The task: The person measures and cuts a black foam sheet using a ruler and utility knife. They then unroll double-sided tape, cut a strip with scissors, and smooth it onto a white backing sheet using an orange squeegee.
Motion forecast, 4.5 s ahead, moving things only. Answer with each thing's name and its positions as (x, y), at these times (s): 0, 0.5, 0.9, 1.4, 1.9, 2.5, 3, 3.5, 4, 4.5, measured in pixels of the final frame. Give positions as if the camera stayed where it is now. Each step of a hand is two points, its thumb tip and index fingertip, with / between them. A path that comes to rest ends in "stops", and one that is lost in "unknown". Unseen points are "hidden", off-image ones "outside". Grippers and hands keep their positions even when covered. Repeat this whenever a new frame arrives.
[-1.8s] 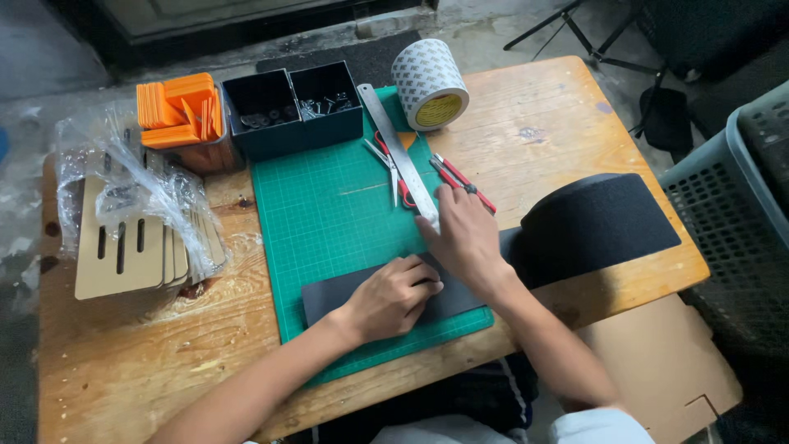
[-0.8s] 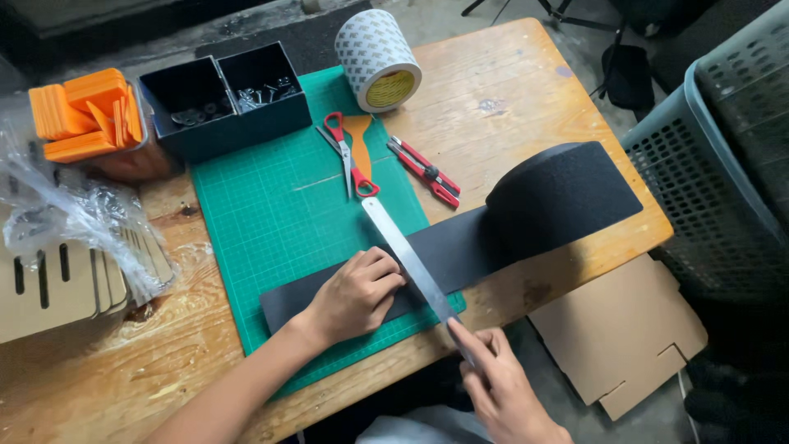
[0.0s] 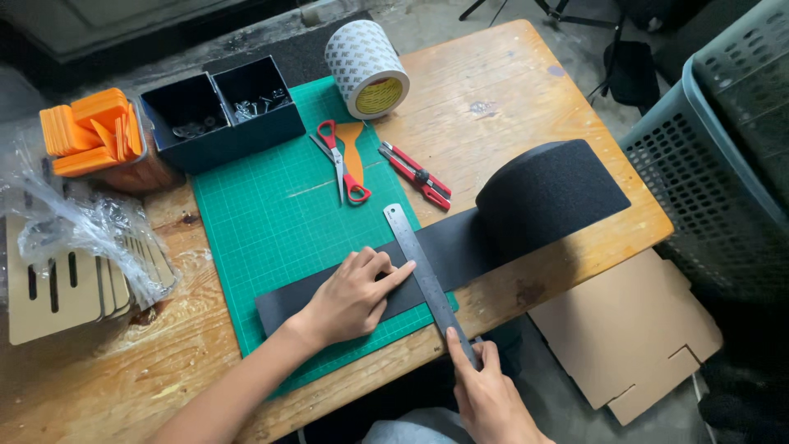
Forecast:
red utility knife: (417, 175) (417, 175) (417, 175) (417, 175) (417, 175) (417, 175) (417, 175) (417, 175) (409, 170) (409, 206)
right hand: (462, 386)/(451, 330) (458, 381)/(451, 323) (458, 381)/(450, 324) (457, 381)/(449, 325) (454, 374)/(450, 326) (453, 376)/(449, 326) (452, 372)/(448, 327) (455, 366)/(449, 326) (425, 179)/(428, 174) (400, 233)/(413, 206)

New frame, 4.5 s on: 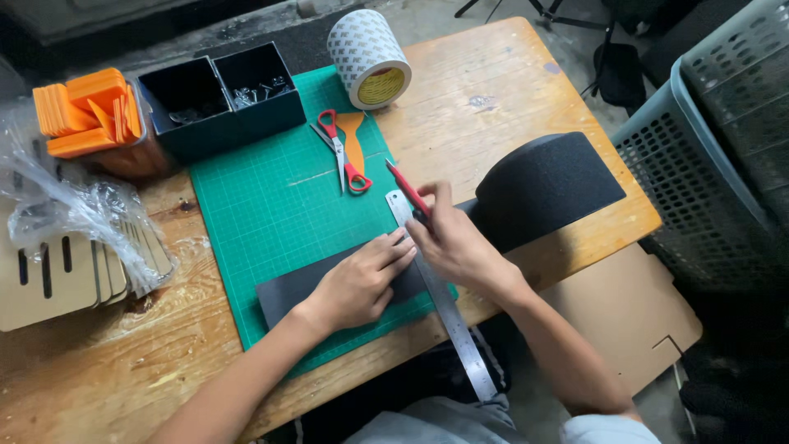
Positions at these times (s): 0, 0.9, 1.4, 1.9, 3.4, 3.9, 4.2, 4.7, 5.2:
red utility knife: (413, 195) (434, 241) (434, 254) (465, 314) (446, 280) (484, 302) (420, 175) (422, 131) (425, 150)
right hand: (405, 221)/(418, 195) (442, 266)/(441, 237) (439, 292)/(442, 251) (471, 359)/(475, 311) (457, 319)/(454, 276) (486, 335)/(485, 291) (425, 202)/(432, 176) (427, 151)/(441, 130) (440, 335)/(457, 301)

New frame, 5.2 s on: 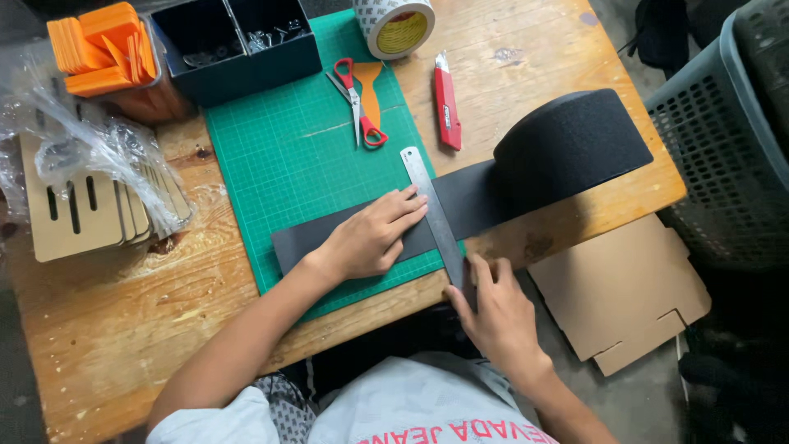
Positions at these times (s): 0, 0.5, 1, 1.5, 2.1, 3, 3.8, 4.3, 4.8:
steel ruler: (448, 244) (442, 250) (430, 258) (460, 214) (442, 173) (451, 221) (451, 173) (412, 181) (411, 183)
black foam roll: (571, 147) (571, 147) (571, 147) (571, 147) (571, 147) (571, 147) (554, 149) (532, 163) (484, 180)
black foam sheet piece: (359, 233) (352, 237) (340, 244) (341, 241) (344, 241) (291, 146) (282, 134) stops
left hand: (396, 239)/(428, 209) (393, 239)/(423, 213) (381, 243)/(409, 220) (376, 243)/(395, 228) (372, 248)/(397, 225) (292, 191)/(299, 162) (473, 248)/(487, 228) (412, 252)/(424, 234) (421, 243)/(436, 224)
right hand: (450, 290)/(469, 259) (448, 298)/(460, 274) (443, 302)/(453, 281) (471, 261)/(485, 244) (449, 213)/(466, 196) (360, 120)/(360, 108) (546, 147)/(598, 101) (497, 186)/(525, 137) (521, 212)/(481, 121)

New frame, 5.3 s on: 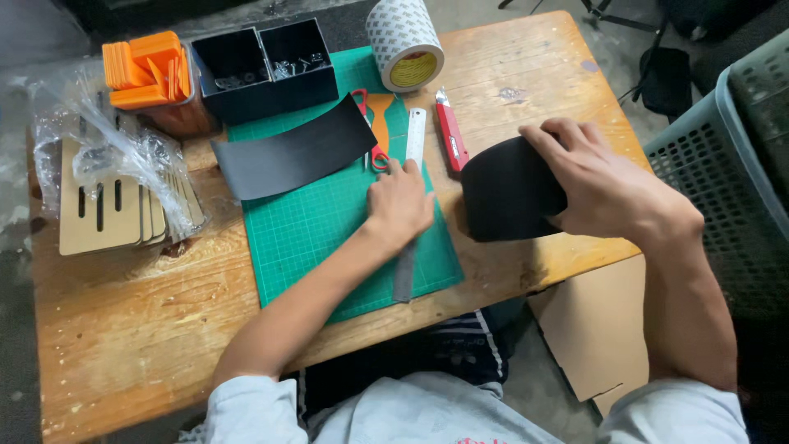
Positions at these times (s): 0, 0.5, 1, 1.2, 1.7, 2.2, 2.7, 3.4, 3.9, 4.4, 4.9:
steel ruler: (409, 205) (405, 204) (400, 206) (406, 202) (412, 202) (410, 202) (410, 202) (410, 202) (414, 199) (408, 183) (397, 137)
black foam roll: (518, 187) (514, 96) (461, 93) (465, 92) (475, 89) (457, 88) (454, 94) stops
black foam sheet piece: (297, 155) (297, 155) (297, 155) (297, 155) (297, 155) (297, 155) (284, 135) (286, 141) stops
patterned double-sided tape roll: (404, 44) (404, 44) (404, 44) (404, 44) (404, 44) (404, 44) (388, 39) (351, 151) (318, 252) (323, 248) (323, 245)
left hand: (435, 194)/(409, 173) (412, 203)/(408, 178) (420, 210)/(399, 199) (422, 215)/(396, 200) (421, 215)/(403, 204) (393, 208)/(377, 195) (333, 188)/(302, 158) (354, 229)/(302, 160) (325, 308)/(273, 223) (331, 298)/(276, 213) (331, 296)/(279, 210)
right hand: (564, 218)/(523, 136) (539, 115)/(514, 35) (487, 109)/(455, 28) (495, 107)/(465, 27) (500, 91)/(459, 21) (453, 105)/(442, 15) (398, 61)/outside unknown

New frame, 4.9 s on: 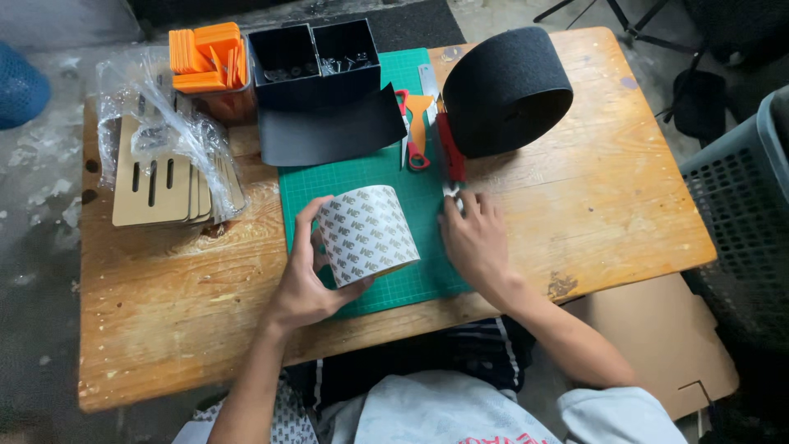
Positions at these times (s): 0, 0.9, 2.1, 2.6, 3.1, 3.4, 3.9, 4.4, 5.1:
patterned double-sided tape roll: (366, 234) (369, 236) (452, 241) (458, 247) (473, 244) (552, 219) (546, 223) (559, 217) (538, 221)
left hand: (372, 284)/(329, 196) (379, 286)/(339, 198) (428, 276)/(437, 225) (441, 256)/(456, 249) (404, 251)/(416, 259) (371, 251)/(393, 263) (368, 247)/(392, 257) (339, 255)/(360, 260) (327, 296)/(337, 269)
right hand: (446, 217)/(446, 201) (431, 218)/(445, 187) (471, 276)/(443, 191) (480, 279)/(452, 195) (503, 273)/(457, 196) (570, 233)/(578, 170) (563, 239)/(592, 189) (584, 252)/(615, 204) (520, 236)/(562, 207)

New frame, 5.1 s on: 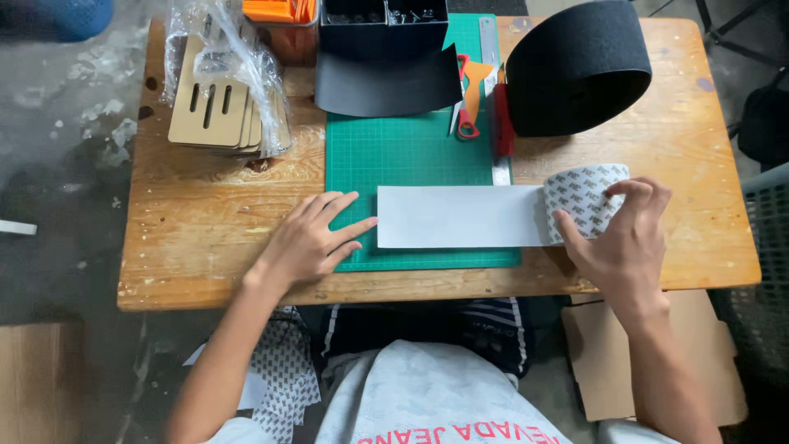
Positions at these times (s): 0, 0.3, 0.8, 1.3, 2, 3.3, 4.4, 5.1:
patterned double-sided tape roll: (587, 203) (584, 203) (581, 199) (590, 198) (590, 198) (591, 198) (592, 201) (624, 195)
left hand: (358, 243)/(373, 219) (342, 223)/(342, 209) (372, 235)/(373, 206) (355, 236)/(356, 207) (349, 236)/(351, 202) (349, 236)/(350, 204) (351, 238)/(352, 204) (355, 238)/(357, 205)
right hand: (563, 216)/(617, 192) (558, 214)/(608, 195) (561, 211)/(611, 191) (590, 198)/(616, 185) (568, 210)/(621, 187) (571, 209)/(618, 188) (571, 213)/(619, 189) (582, 213)/(651, 178)

